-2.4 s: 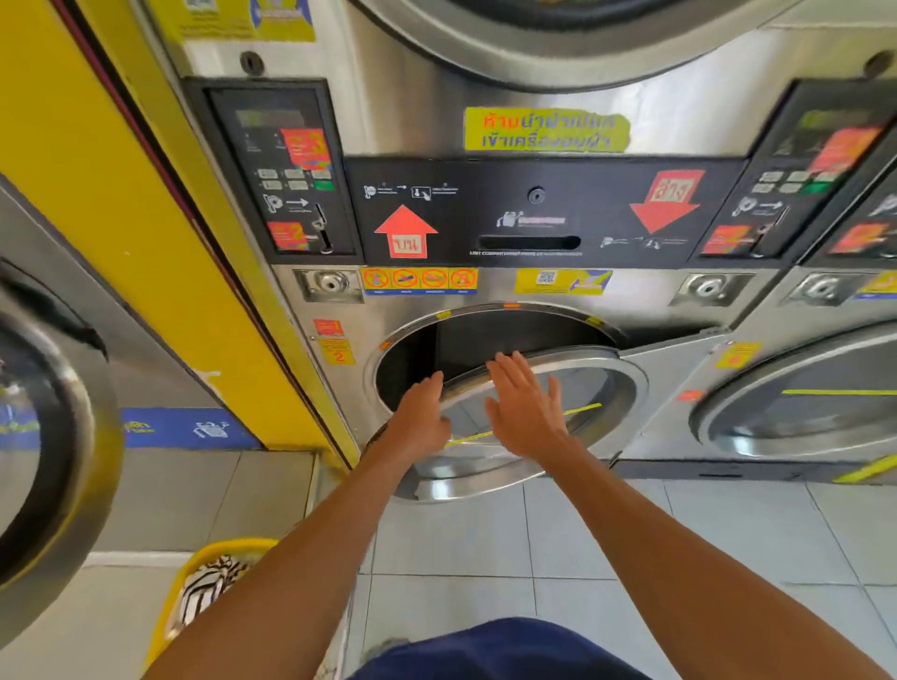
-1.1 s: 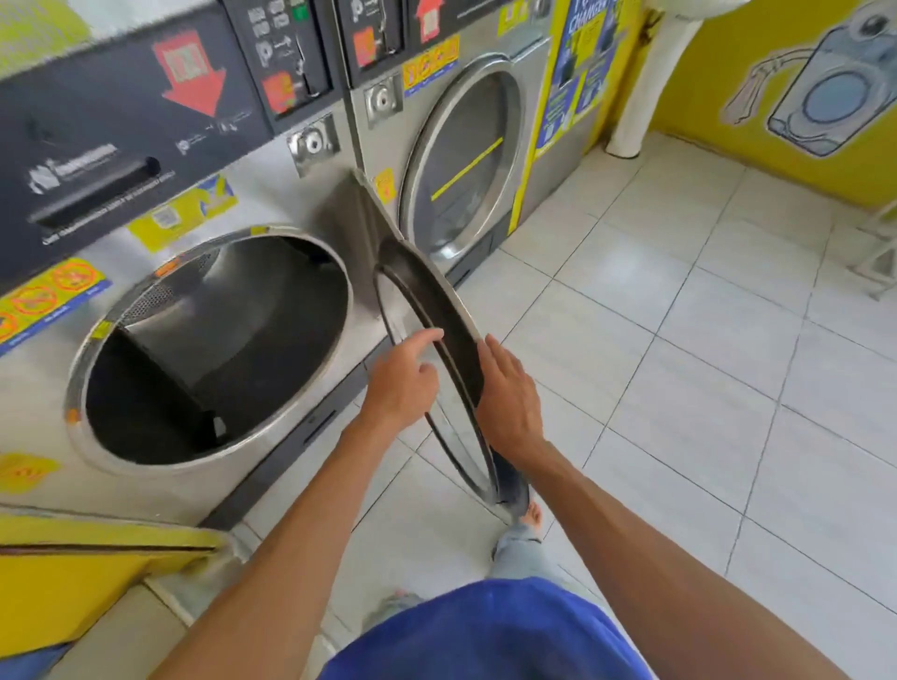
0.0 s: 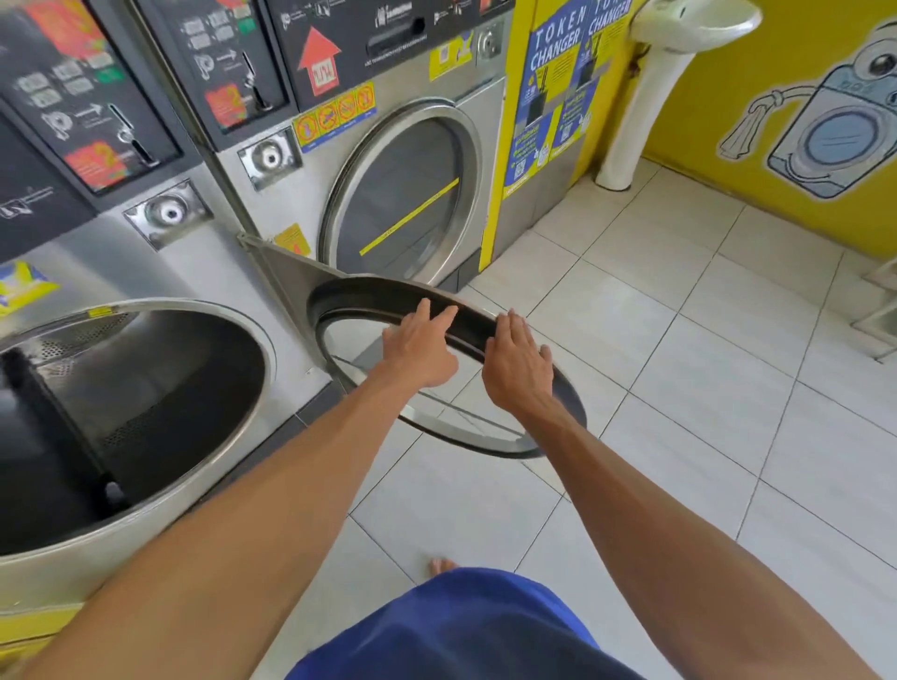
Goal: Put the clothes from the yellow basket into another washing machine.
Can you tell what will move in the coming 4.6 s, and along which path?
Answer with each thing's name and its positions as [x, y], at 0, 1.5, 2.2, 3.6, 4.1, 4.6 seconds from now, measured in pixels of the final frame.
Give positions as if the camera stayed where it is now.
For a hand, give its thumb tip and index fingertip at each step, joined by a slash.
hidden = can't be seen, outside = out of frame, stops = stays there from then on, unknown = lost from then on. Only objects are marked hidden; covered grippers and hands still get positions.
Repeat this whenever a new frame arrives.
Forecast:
round steel dryer door with glass window: [443, 367] [355, 363] stops
white garment with dark stripes: outside outside outside outside [136, 657] [139, 399]
left hand: [442, 357]/[450, 304] outside outside outside outside [55, 461]/[36, 455]
right hand: [492, 340]/[501, 317] outside outside outside [52, 661]/[72, 659] [117, 407]/[130, 419]

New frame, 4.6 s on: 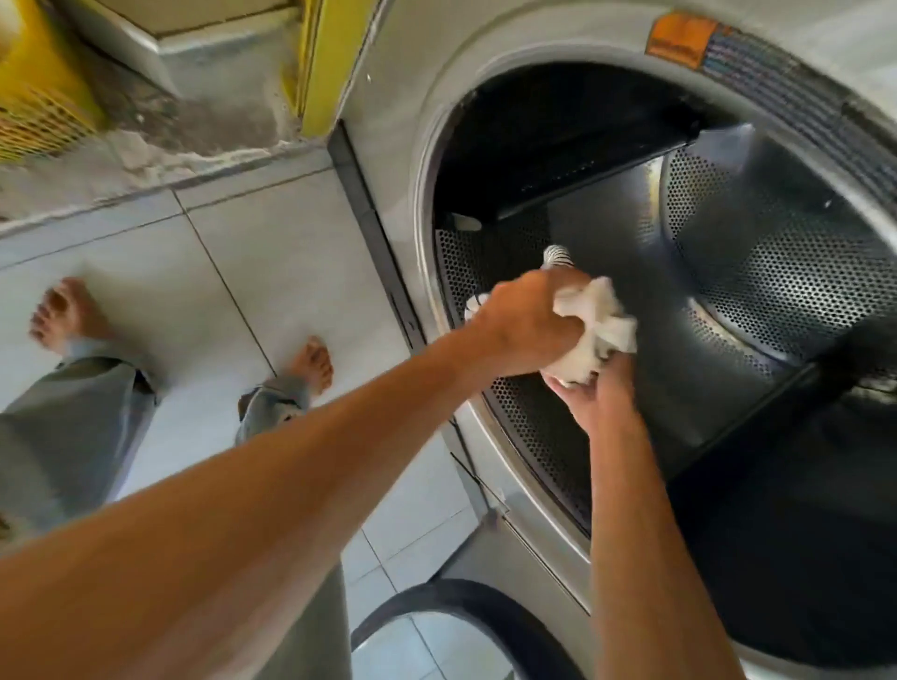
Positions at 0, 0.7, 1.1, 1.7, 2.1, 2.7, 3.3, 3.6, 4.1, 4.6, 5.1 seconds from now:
white garment with dark stripes: [582, 325] [495, 295] stops
cream garment: outside outside outside outside [162, 137] [561, 352] [541, 358] stops
black and beige patterned garment: outside outside outside outside outside outside outside outside outside outside [240, 244]
left hand: [566, 319]/[591, 275] outside outside outside outside [481, 335]/[475, 306] [218, 229]/[225, 221] outside outside outside [227, 283]/[266, 223]
right hand: [591, 325]/[561, 327] [88, 179]/[83, 171] outside outside [8, 29]/outside [540, 357]/[553, 366] [277, 275]/[268, 258] outside outside outside [289, 243]/[261, 227]

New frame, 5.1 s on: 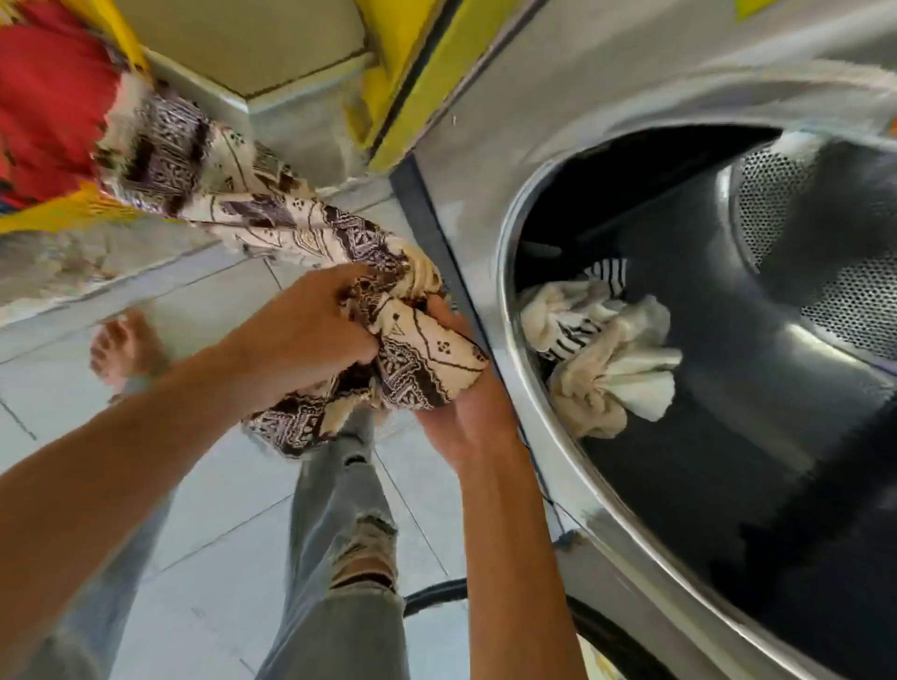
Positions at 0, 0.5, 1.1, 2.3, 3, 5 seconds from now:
black and beige patterned garment: [350, 301] [668, 251] [587, 238] stops
red garment: [49, 105] [49, 105] [49, 105] [4, 110] [421, 350] [600, 313]
blue floral garment: hidden hidden hidden [77, 103] [77, 103] [93, 120]
left hand: [366, 357]/[401, 295] [569, 320]/[581, 262] [294, 234]/[296, 187] outside [431, 347]/[443, 280] unknown
right hand: [428, 316]/[396, 299] [758, 240]/[782, 228] [360, 229]/[358, 201] outside [444, 323]/[449, 300] [77, 124]/[102, 133]

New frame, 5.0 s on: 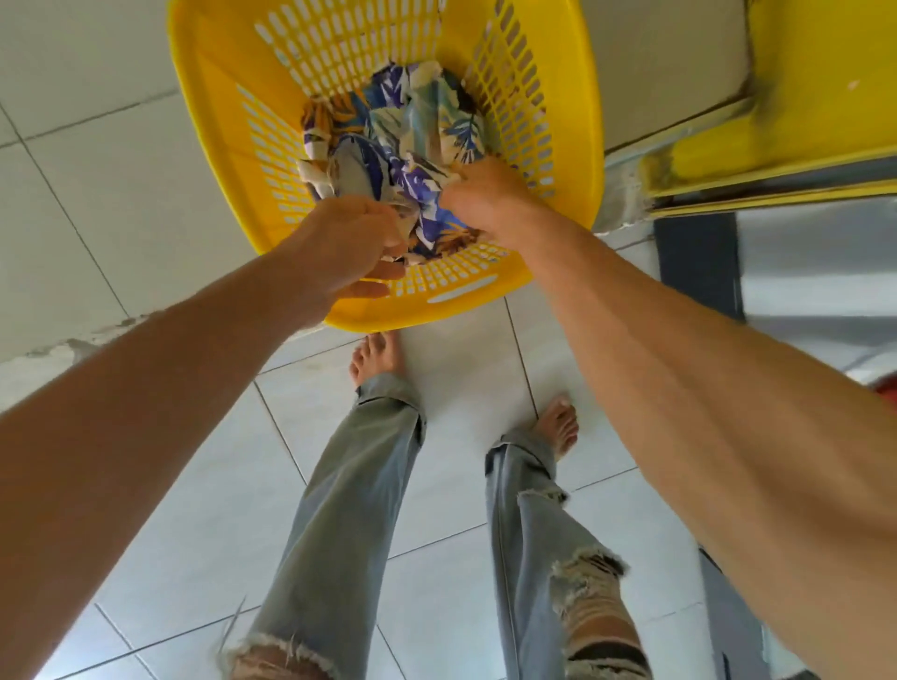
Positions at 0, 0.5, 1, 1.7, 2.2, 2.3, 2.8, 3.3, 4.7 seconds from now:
blue floral garment: [399, 154] [489, 251] [697, 316] outside outside stops
black garment with small print: hidden [376, 159] [376, 159] [376, 159] [376, 159] [376, 159] [376, 159] [404, 164] outside
right hand: [453, 186]/[457, 189] [618, 309]/[606, 300] outside/[841, 319] outside outside [895, 416]/[891, 376] [434, 180]/[427, 128] [427, 208]/[428, 198] outside

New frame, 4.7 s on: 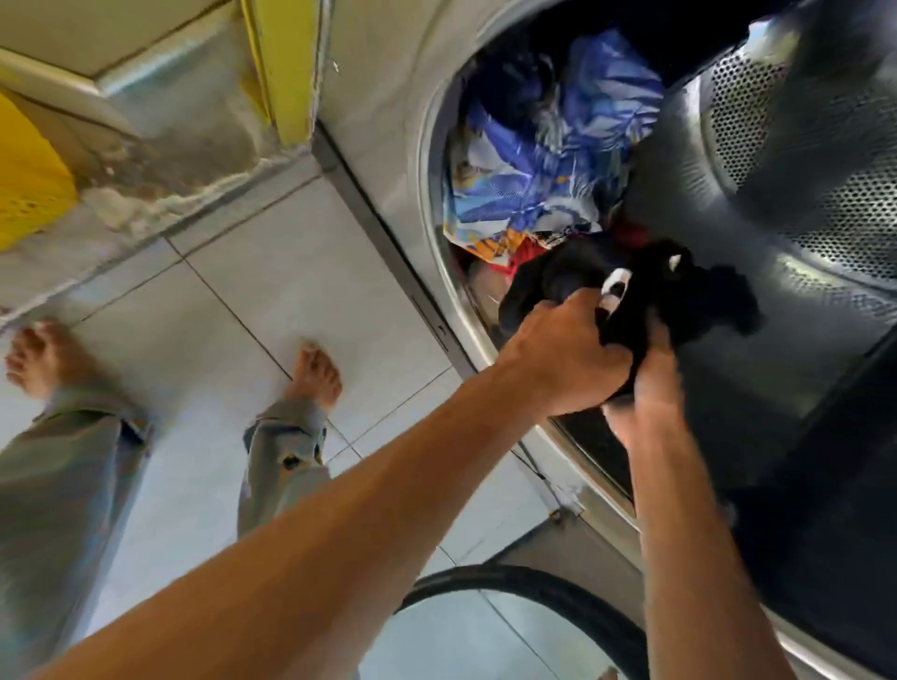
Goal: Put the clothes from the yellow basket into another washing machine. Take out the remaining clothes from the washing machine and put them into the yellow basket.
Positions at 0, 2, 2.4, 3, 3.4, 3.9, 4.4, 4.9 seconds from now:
yellow plastic laundry basket: [28, 175] [38, 293] outside outside outside hidden hidden hidden
black garment with small print: [624, 294] [578, 287] stops
left hand: [628, 349]/[611, 320] outside unknown
right hand: [630, 312]/[617, 318] outside outside unknown

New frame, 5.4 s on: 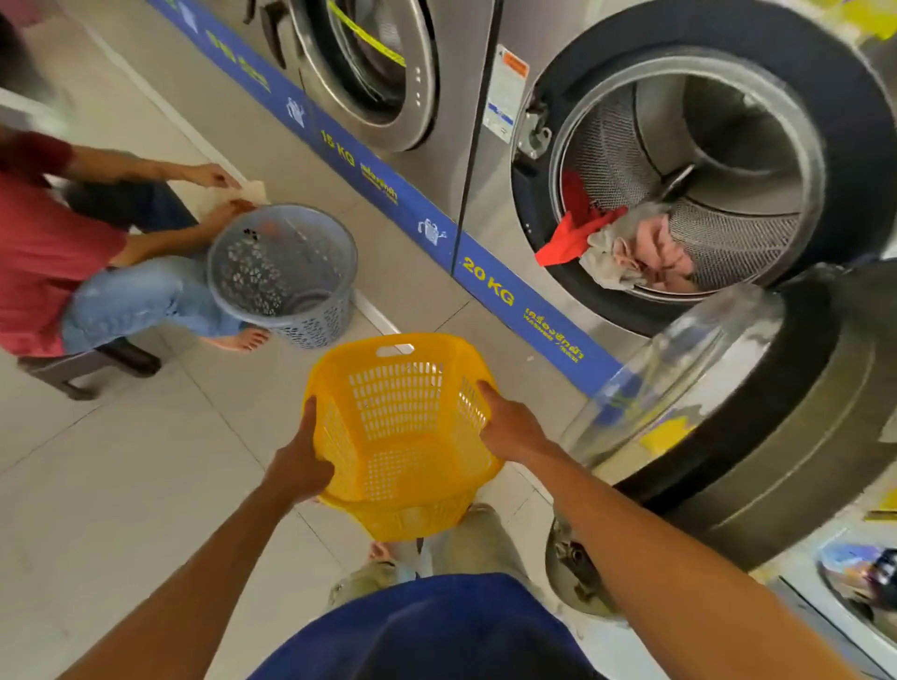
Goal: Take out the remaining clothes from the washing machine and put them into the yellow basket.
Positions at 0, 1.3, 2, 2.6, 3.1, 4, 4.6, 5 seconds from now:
yellow plastic laundry basket: [404, 432] [513, 319] [516, 326] [524, 311] stops
pink garment: [659, 252] [659, 252] [659, 252] [659, 252] [654, 241] [587, 277] [549, 300] [519, 311]
left hand: [330, 469]/[307, 391] [460, 307]/[460, 298] [468, 324]/[471, 316] [516, 294]/[521, 280] [538, 294]/[550, 287] [584, 257]/[592, 263] [499, 304]/[490, 292] [519, 288]/[523, 275]
right hand: [489, 430]/[482, 380] [553, 373]/[573, 351] [535, 375]/[558, 360] [617, 293]/[614, 285] [615, 249]/[616, 255] [629, 237]/[635, 242] [524, 320]/[522, 314] [592, 256]/[600, 238]

